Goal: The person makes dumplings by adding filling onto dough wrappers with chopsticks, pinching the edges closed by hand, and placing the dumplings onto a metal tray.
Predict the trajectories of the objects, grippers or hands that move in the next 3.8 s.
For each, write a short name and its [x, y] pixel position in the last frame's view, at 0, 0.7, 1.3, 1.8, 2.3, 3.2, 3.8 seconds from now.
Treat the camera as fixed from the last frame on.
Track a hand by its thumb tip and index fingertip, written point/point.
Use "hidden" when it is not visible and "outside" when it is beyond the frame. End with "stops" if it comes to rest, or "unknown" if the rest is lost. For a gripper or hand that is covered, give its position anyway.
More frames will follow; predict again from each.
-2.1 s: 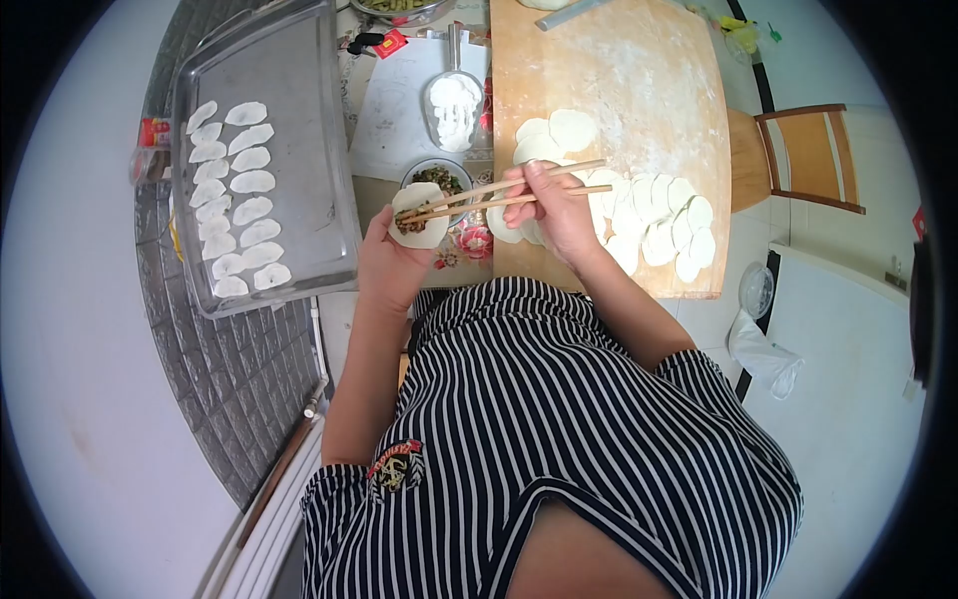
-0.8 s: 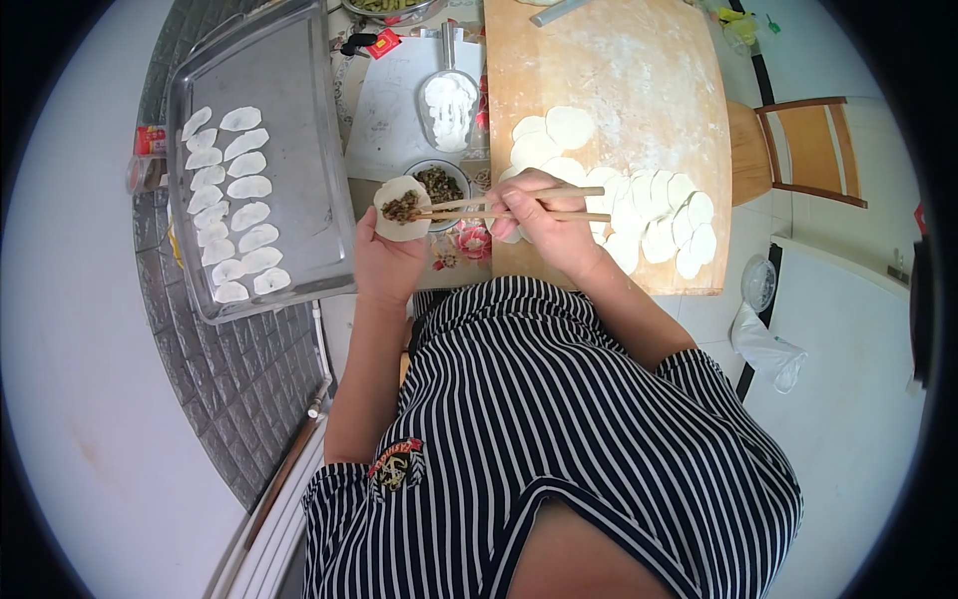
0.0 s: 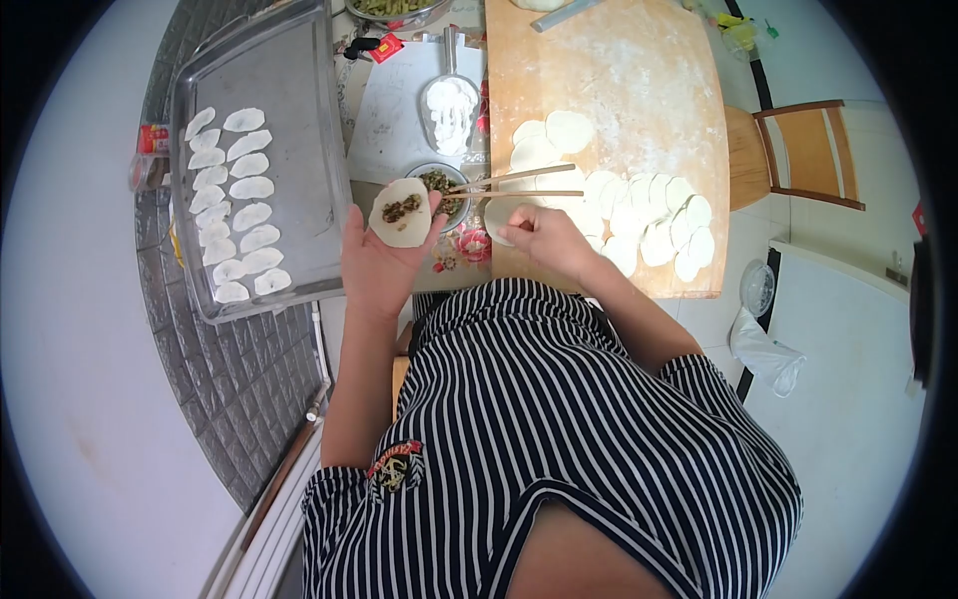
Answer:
dumpling wrapper with filling: [401, 213] [462, 252] [486, 281] [512, 278] [486, 271] [468, 249] [461, 242]
left hand: [356, 208]/[398, 182] [492, 256]/[487, 217] [523, 320]/[514, 242] [483, 269]/[513, 261] [441, 245]/[479, 243] [431, 239]/[465, 221] [458, 228]/[467, 194]
right hand: [504, 231]/[512, 235] [485, 256]/[472, 241] [515, 293]/[524, 281] [533, 354]/[444, 206] [501, 251]/[455, 219] [471, 265]/[449, 201] [473, 247]/[449, 231]

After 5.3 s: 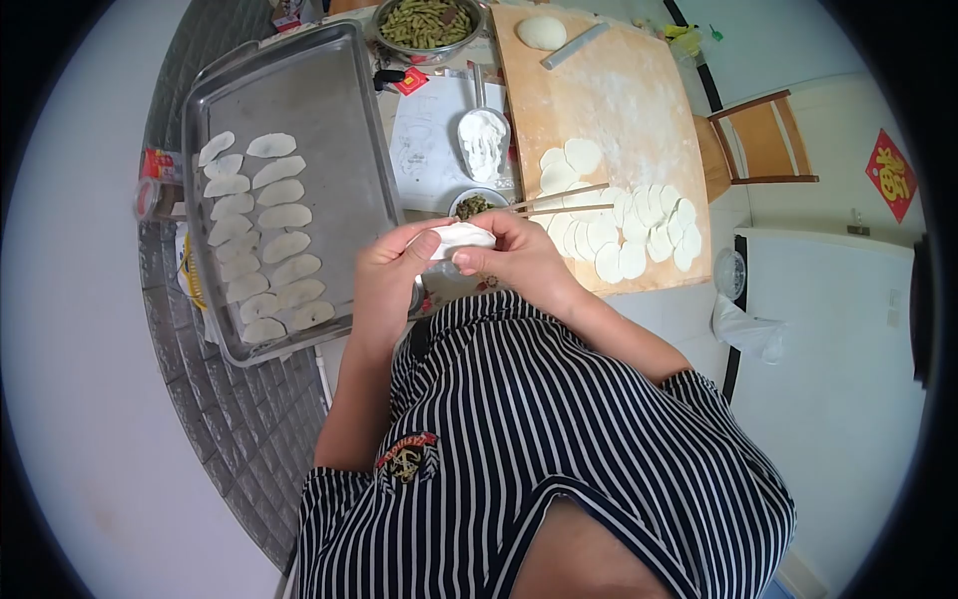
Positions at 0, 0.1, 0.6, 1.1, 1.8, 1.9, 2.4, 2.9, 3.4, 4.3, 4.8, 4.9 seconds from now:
pair of wooden chopsticks: [551, 202] [551, 202] [551, 202] [551, 202] [551, 202] [551, 202] [551, 202] [551, 202] [551, 202] [551, 209] [523, 203] [523, 202]
dumpling wrapper with filling: [461, 240] [451, 240] [436, 266] [392, 281] [371, 287] [367, 291] [353, 297] [339, 303] stops
dumpling wrapper with filling: [609, 264] [609, 264] [609, 264] [609, 264] [609, 264] [609, 264] [609, 264] [607, 268] [558, 256] [399, 289] [422, 303] [424, 304]
left hand: [435, 232]/[448, 222] [436, 241]/[443, 226] [385, 264]/[403, 260] [345, 285]/[363, 276] [355, 287]/[361, 283] [344, 291]/[341, 286] [430, 244]/[431, 237] [512, 236]/[511, 229] [607, 256]/[606, 245] [425, 264]/[433, 256] [445, 281]/[451, 272] [446, 283]/[452, 274]
right hand: [460, 248]/[462, 247] [447, 255]/[454, 253] [407, 263]/[410, 275] [388, 285]/[386, 282] [481, 257]/[472, 257] [503, 253]/[493, 255] [630, 235]/[633, 239] [635, 257]/[644, 260] [622, 253]/[627, 248] [562, 196]/[549, 198] [532, 185]/[520, 193] [530, 186]/[519, 194]

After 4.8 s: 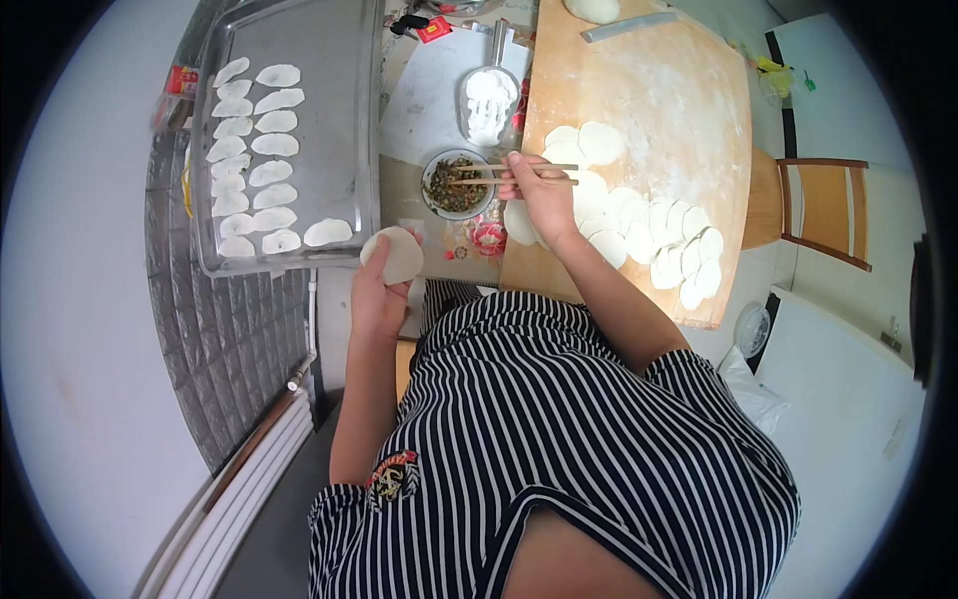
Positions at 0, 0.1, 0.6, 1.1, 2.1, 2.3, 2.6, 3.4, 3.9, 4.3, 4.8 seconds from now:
pair of wooden chopsticks: [513, 175] [515, 175] [514, 180] [511, 179] [489, 193] [485, 192] [498, 196] [476, 198] [459, 199] stops
dumpling wrapper with filling: [392, 255] [394, 256] [390, 252] [391, 197] [396, 204] [391, 205] [404, 202] [384, 207] [365, 211] stops
left hand: [382, 237]/[398, 230] [384, 240]/[400, 232] [379, 238]/[390, 225] [382, 182]/[390, 171] [374, 192]/[395, 179] [358, 196]/[382, 179] [374, 192]/[401, 175] [354, 199]/[376, 180] [331, 205]/[354, 185] stops
right hand: [515, 155]/[503, 162] [514, 156]/[503, 163] [527, 162]/[510, 170] [521, 161]/[504, 167] [496, 168]/[478, 178] [488, 167]/[469, 175] [497, 174]/[479, 178] [470, 176]/[457, 182] [458, 177]/[444, 184] [470, 171]/[455, 183] [471, 175]/[453, 189]

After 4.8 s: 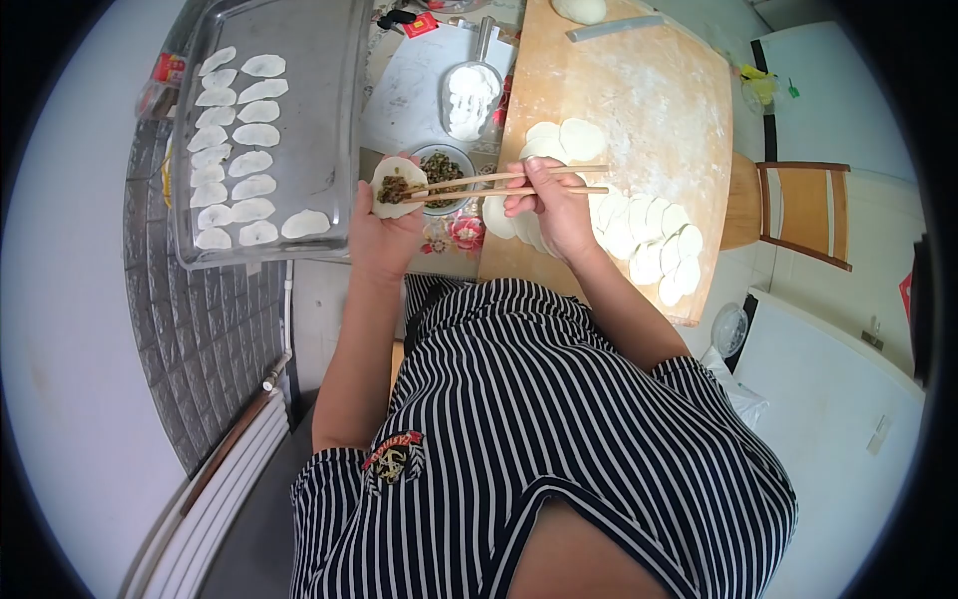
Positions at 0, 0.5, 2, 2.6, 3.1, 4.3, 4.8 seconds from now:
pair of wooden chopsticks: [506, 184] [495, 181] [470, 208] [451, 235] [487, 191] [510, 194] [510, 194]
dumpling wrapper with filling: [398, 187] [403, 196] [399, 233] [394, 236] [378, 243] [497, 258] [500, 318]
left hand: [361, 183]/[393, 157] [367, 187]/[401, 164] [369, 221]/[392, 212] [367, 222]/[389, 214] [349, 232]/[373, 219] [460, 235]/[498, 222] [538, 324]/[533, 285]
right hand: [533, 158]/[509, 169] [521, 153]/[495, 165] [468, 198]/[462, 202] [445, 249]/[441, 238] [479, 179]/[475, 183] [507, 292]/[495, 285] [519, 312]/[528, 294]

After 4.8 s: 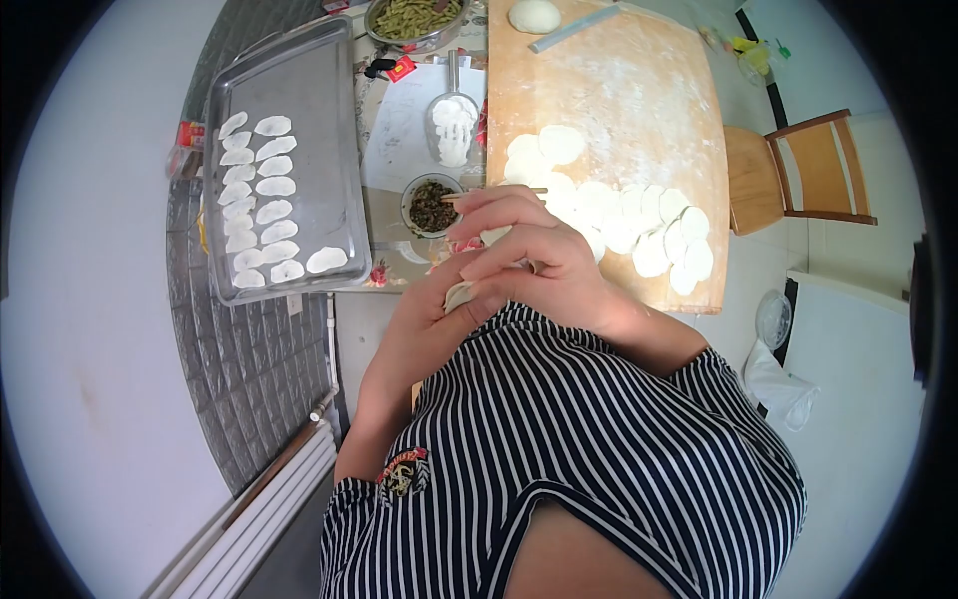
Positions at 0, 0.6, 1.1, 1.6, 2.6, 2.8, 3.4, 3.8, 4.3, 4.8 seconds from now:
dumpling wrapper with filling: [463, 294] [487, 288] hidden hidden [481, 267] [465, 263] [454, 244] [436, 246] [385, 217] [356, 218]
left hand: [501, 297]/[500, 264] [456, 275]/[498, 273] [446, 252]/[483, 250] [465, 250]/[474, 262] [493, 309]/[489, 235] [476, 288]/[464, 226] [450, 249]/[446, 221] [421, 244]/[434, 232] [365, 224]/[380, 210] [334, 213]/[356, 207]
right hand: [478, 285]/[473, 265] [496, 361]/[429, 223] [479, 258]/[436, 221] [482, 256]/[444, 228] [465, 277]/[446, 259] [470, 266]/[438, 244] [466, 249]/[456, 241] [437, 253]/[430, 240] [380, 227]/[384, 222] [364, 216]/[368, 215]

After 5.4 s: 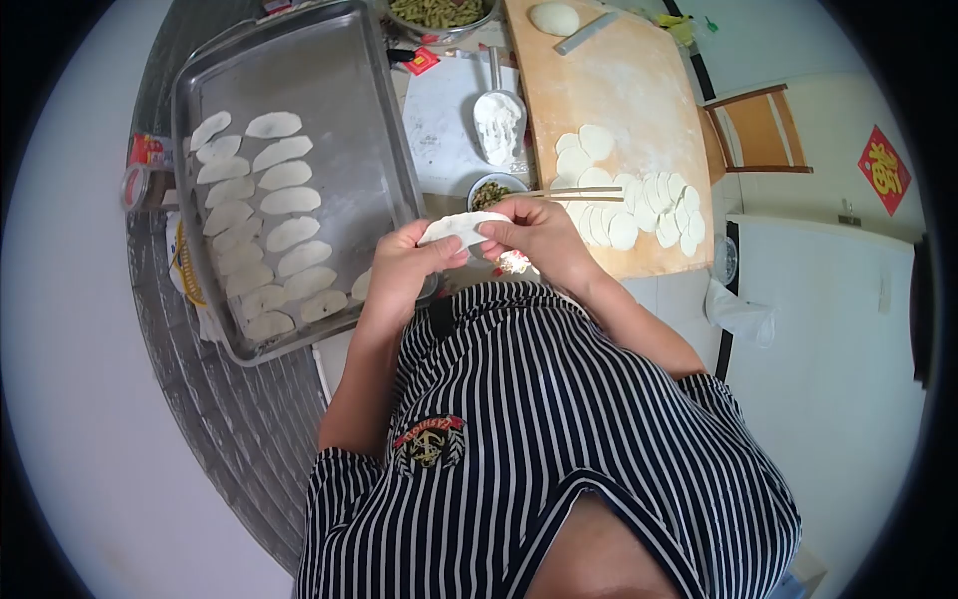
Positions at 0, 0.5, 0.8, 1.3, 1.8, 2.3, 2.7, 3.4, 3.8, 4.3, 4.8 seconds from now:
pair of wooden chopsticks: [561, 195] [561, 195] [561, 195] [561, 195] [561, 195] [561, 195] [559, 186] [555, 187] [552, 189] [557, 197] [595, 205]
dumpling wrapper with filling: [464, 229] [393, 244] [369, 243] stops
round dough wrapper: [623, 231] [623, 231] [623, 231] [623, 231] [615, 224] [631, 230] [494, 249] [442, 246] [431, 242] [434, 221] [491, 203]
left hand: [456, 238]/[457, 228] [371, 247]/[379, 244] [356, 244]/[363, 240] [337, 243]/[334, 236] [472, 208]/[472, 201] [622, 242]/[622, 217] [493, 243]/[491, 232] [436, 238]/[438, 229] [424, 233]/[427, 222] [418, 207]/[428, 198] [466, 183]/[488, 180]
right hand: [486, 224]/[482, 227] [433, 236]/[425, 237] [443, 234]/[433, 237] [571, 237]/[566, 241] [621, 223]/[623, 232] [642, 234]/[643, 229] [567, 182]/[553, 171] [565, 172]/[547, 175] [567, 172]/[551, 179] [580, 180]/[562, 186] [623, 189]/[600, 193]

